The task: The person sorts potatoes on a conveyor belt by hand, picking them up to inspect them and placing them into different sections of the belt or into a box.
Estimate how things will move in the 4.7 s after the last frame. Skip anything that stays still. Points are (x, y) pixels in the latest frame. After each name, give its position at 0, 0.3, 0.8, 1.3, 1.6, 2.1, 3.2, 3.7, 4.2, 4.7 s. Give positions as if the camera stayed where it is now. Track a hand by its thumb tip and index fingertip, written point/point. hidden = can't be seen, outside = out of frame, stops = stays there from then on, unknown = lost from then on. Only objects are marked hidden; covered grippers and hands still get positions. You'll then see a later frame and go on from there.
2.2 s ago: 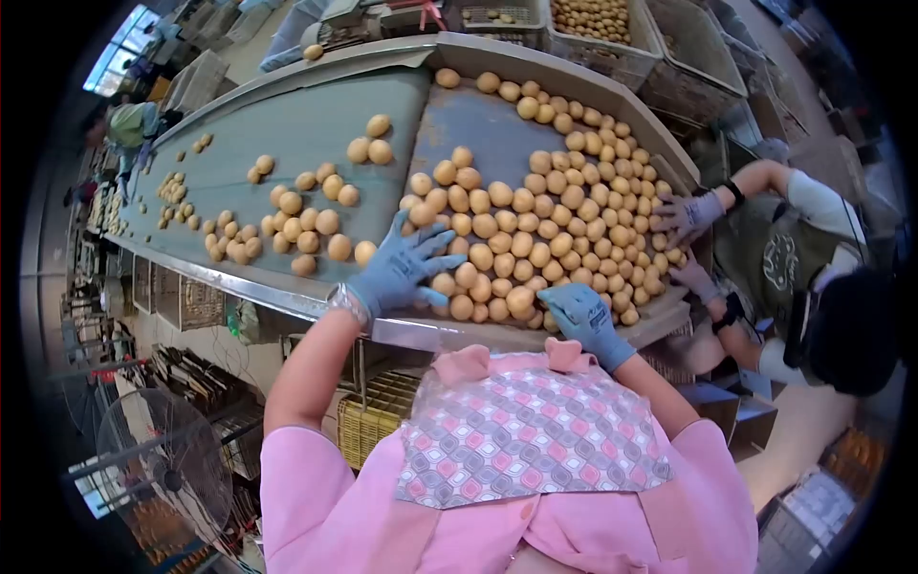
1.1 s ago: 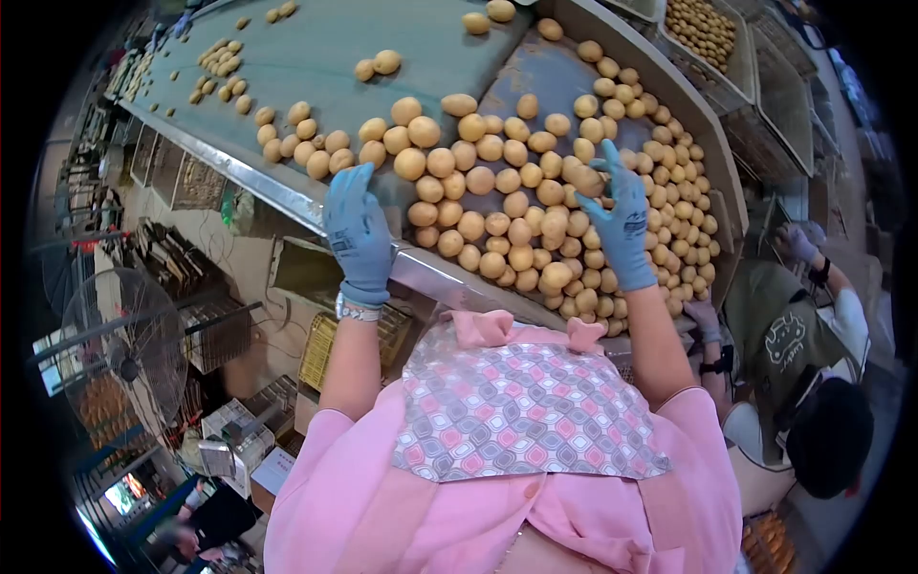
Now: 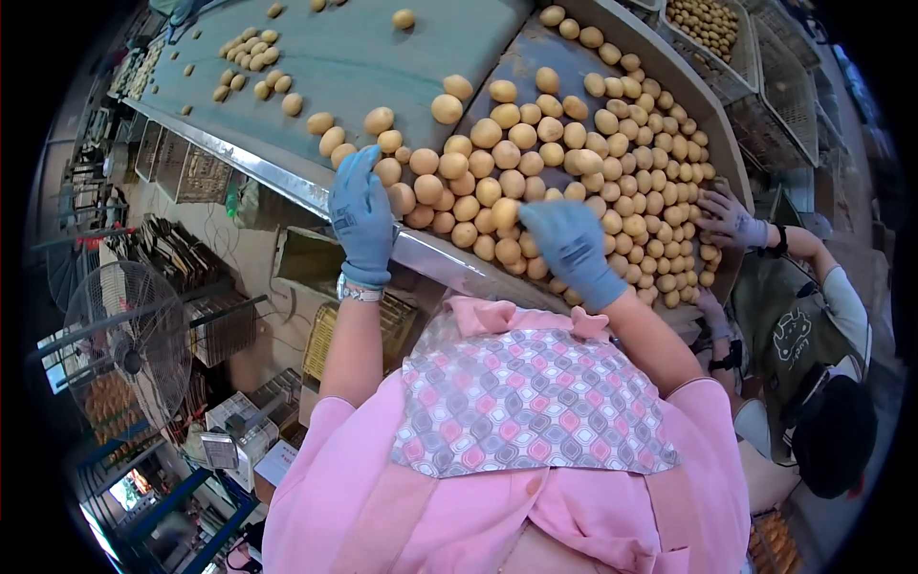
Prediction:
tan potato: hidden hidden (519, 204) (614, 237) (628, 267) (619, 271) (473, 207) hidden hidden hidden
left hand: (377, 175)/(377, 152) (373, 168)/(377, 146) (461, 203)/(477, 172) (441, 141)/(453, 113) (454, 165)/(465, 161) (474, 177)/(480, 170) (479, 174)/(485, 143) (285, 274)/(291, 268) (315, 190)/(294, 172) (465, 121)/(485, 98)
right hand: (532, 229)/(523, 208) (511, 210)/(508, 202) (525, 217)/(522, 190) (623, 229)/(612, 223) (630, 247)/(623, 237) (624, 251)/(617, 240) (533, 167)/(526, 134) (525, 131)/(510, 112) (570, 179)/(556, 164) (571, 121)/(564, 113)

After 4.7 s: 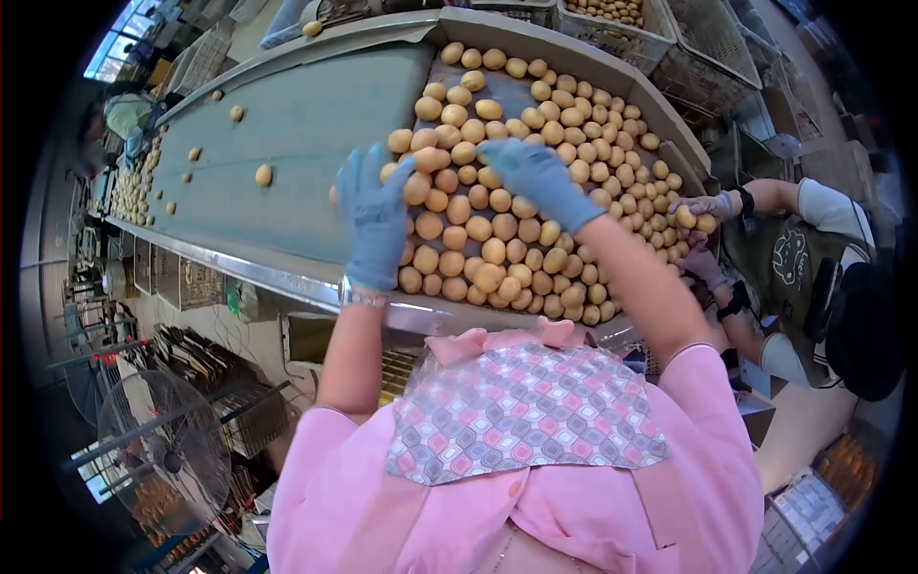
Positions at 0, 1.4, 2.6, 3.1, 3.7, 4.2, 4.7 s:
yellow potato: hidden hidden (495, 53) (548, 273) hidden hidden hidden
left hand: (405, 196)/(415, 171) (393, 251)/(395, 225) (396, 240)/(404, 217) (444, 243)/(467, 210) (303, 317)/(283, 307) (310, 259)/(274, 244) (406, 207)/(423, 179)
right hand: (500, 162)/(492, 156) (467, 234)/(450, 214) (499, 61)/(497, 45) (543, 259)/(530, 272) (551, 267)/(539, 256) (535, 289)/(527, 252) (549, 251)/(561, 208)

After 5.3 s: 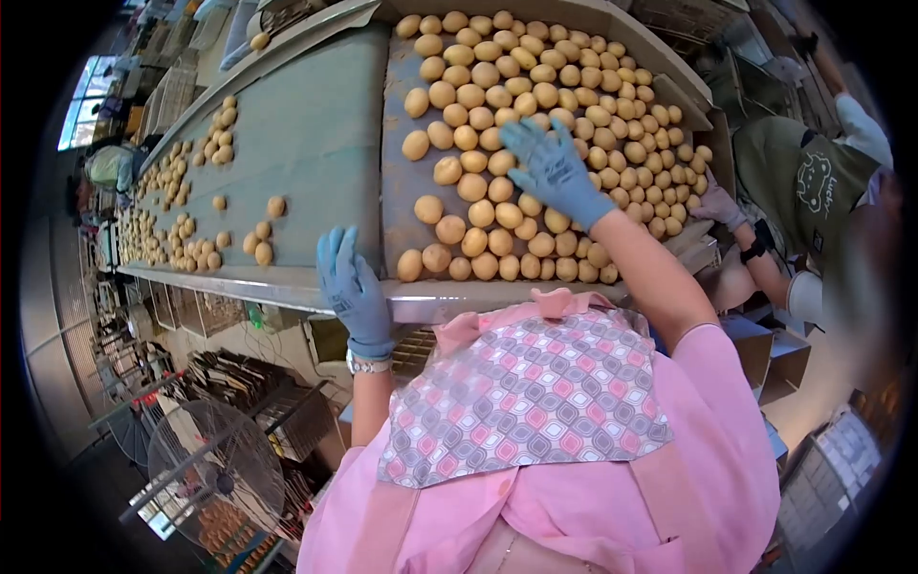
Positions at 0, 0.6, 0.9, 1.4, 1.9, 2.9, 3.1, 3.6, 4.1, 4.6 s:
tan potato: hidden hidden hidden hidden hidden (415, 205) (476, 201) hidden hidden hidden
left hand: (359, 260)/(355, 230) (361, 248)/(359, 220) (360, 241)/(360, 214) (354, 257)/(354, 234) (363, 257)/(361, 234) (413, 216)/(416, 203) (469, 223)/(467, 184) (383, 236)/(359, 204) (382, 236)/(356, 205) (371, 244)/(344, 217)
right hand: (511, 172)/(503, 130) (464, 254)/(445, 238) (501, 240)/(479, 221) (558, 150)/(550, 131) (546, 214)/(532, 196) (515, 239)/(498, 211) (506, 219)/(491, 196) (609, 43)/(602, 28) (515, 193)/(512, 153) (526, 19)/(522, 15)

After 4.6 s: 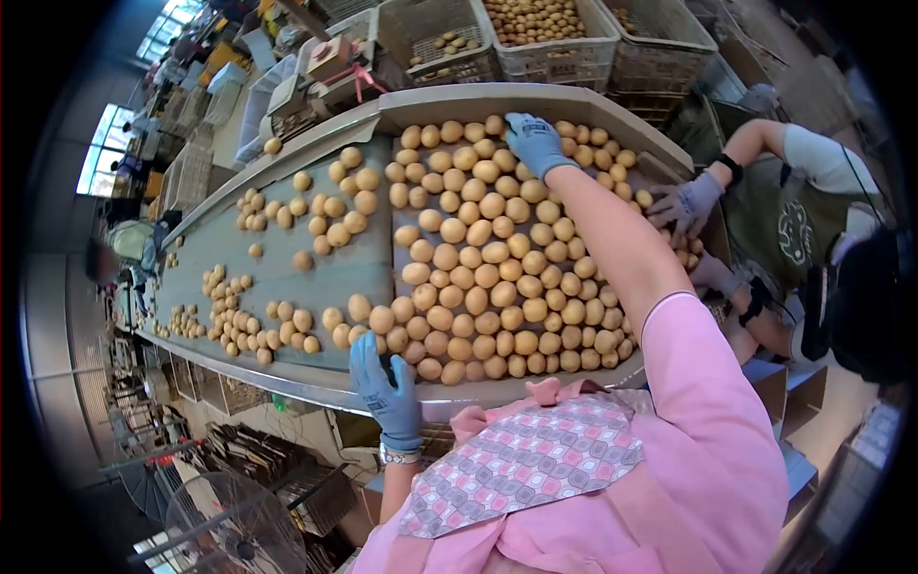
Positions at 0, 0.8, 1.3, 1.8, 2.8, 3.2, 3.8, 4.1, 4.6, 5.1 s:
tan potato: hidden hidden (485, 134) (446, 326) hidden hidden hidden hidden hidden hidden
yellow potato: hidden hidden hidden hidden (503, 342) (495, 173) hidden hidden hidden hidden
left hand: (393, 360)/(367, 337) (462, 341)/(452, 311) (413, 373)/(404, 353) (448, 367)/(408, 337) (300, 404)/(281, 397) (431, 350)/(421, 331) (328, 325)/(314, 312) (387, 288)/(381, 274) (408, 282)/(401, 269) (454, 266)/(434, 253)
right hand: (507, 128)/(504, 123) (488, 279)/(478, 254) (502, 132)/(499, 127) (457, 324)/(450, 284) (496, 335)/(489, 331) (528, 191)/(507, 194) (496, 280)/(491, 264) (486, 281)/(481, 267) (449, 289)/(432, 280) (490, 332)/(469, 312)

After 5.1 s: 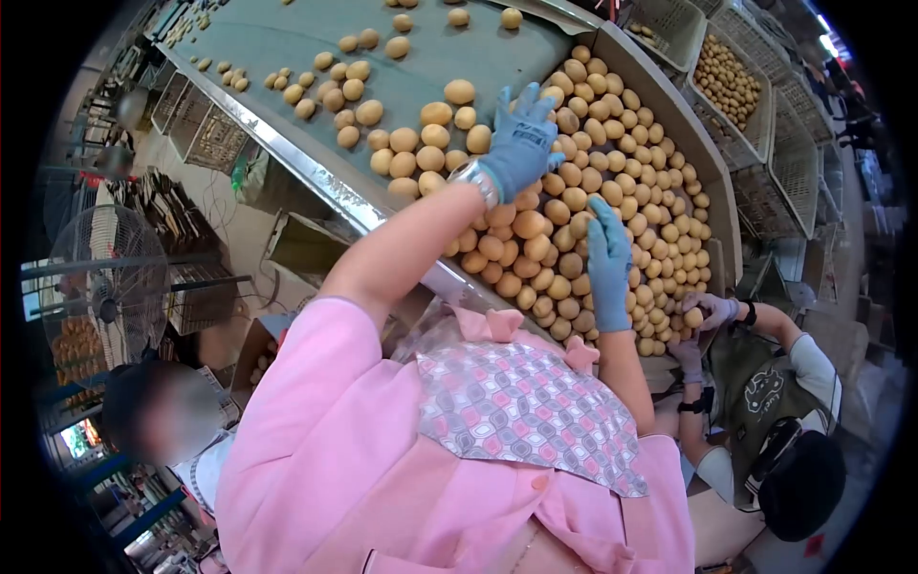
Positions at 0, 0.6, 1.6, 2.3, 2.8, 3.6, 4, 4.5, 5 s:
blemished tan potato: hidden (474, 195) (490, 194) (547, 264) (522, 276) (418, 288) (316, 246) hidden hidden
brownish potato: hidden hidden hidden (587, 230) (540, 252) (393, 274) (327, 239) hidden hidden
round tan potato: hidden hidden hidden hidden (567, 209) (437, 252) hidden hidden hidden
left hand: (560, 158)/(552, 134) (471, 211)/(476, 183) (485, 203)/(492, 187) (543, 248)/(564, 247) (533, 231)/(561, 238) (386, 245)/(413, 232) (297, 236)/(307, 228) (514, 219)/(545, 200) (521, 148)/(540, 119)
right hand: (572, 230)/(566, 200) (593, 179)/(590, 163) (666, 192)/(667, 171) (586, 258)/(598, 228) (571, 203)/(578, 186) (553, 255)/(562, 211) (603, 276)/(612, 255) (552, 267)/(561, 233) (617, 197)/(620, 181)

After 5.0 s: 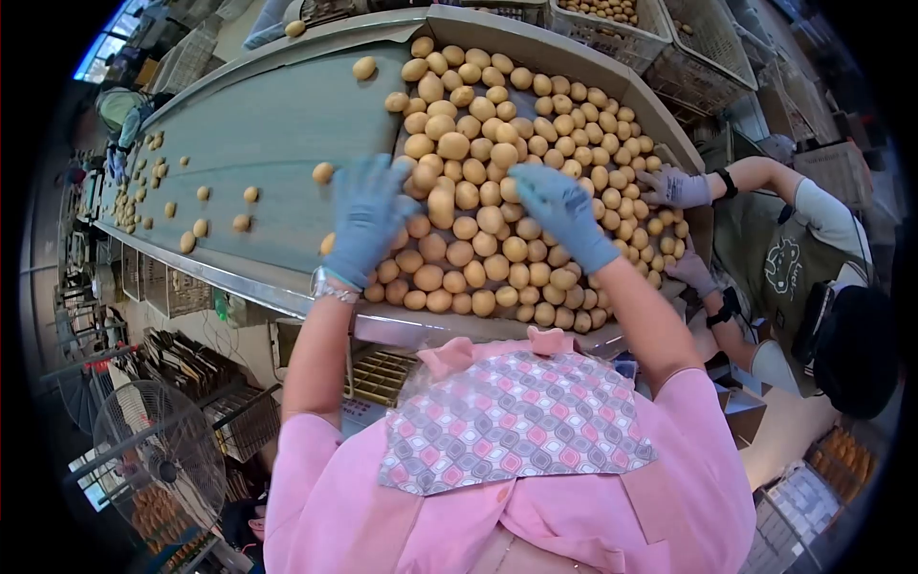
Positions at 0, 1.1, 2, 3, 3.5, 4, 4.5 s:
brownish potato: hidden (342, 278) (330, 288) (330, 350) hidden hidden hidden
round tan potato: hidden hidden hidden hidden hidden (382, 247) (340, 259)
left hand: (407, 201)/(409, 164) (328, 262)/(332, 243) (334, 272)/(328, 253) (284, 343)/(288, 334) (377, 235)/(367, 206) (361, 240)/(371, 213) (351, 247)/(345, 229)
right hand: (520, 189)/(515, 171) (562, 168)/(561, 145) (550, 171)/(546, 164) (508, 266)/(495, 245) (413, 283)/(411, 277) (391, 249)/(387, 225) (408, 218)/(402, 209)

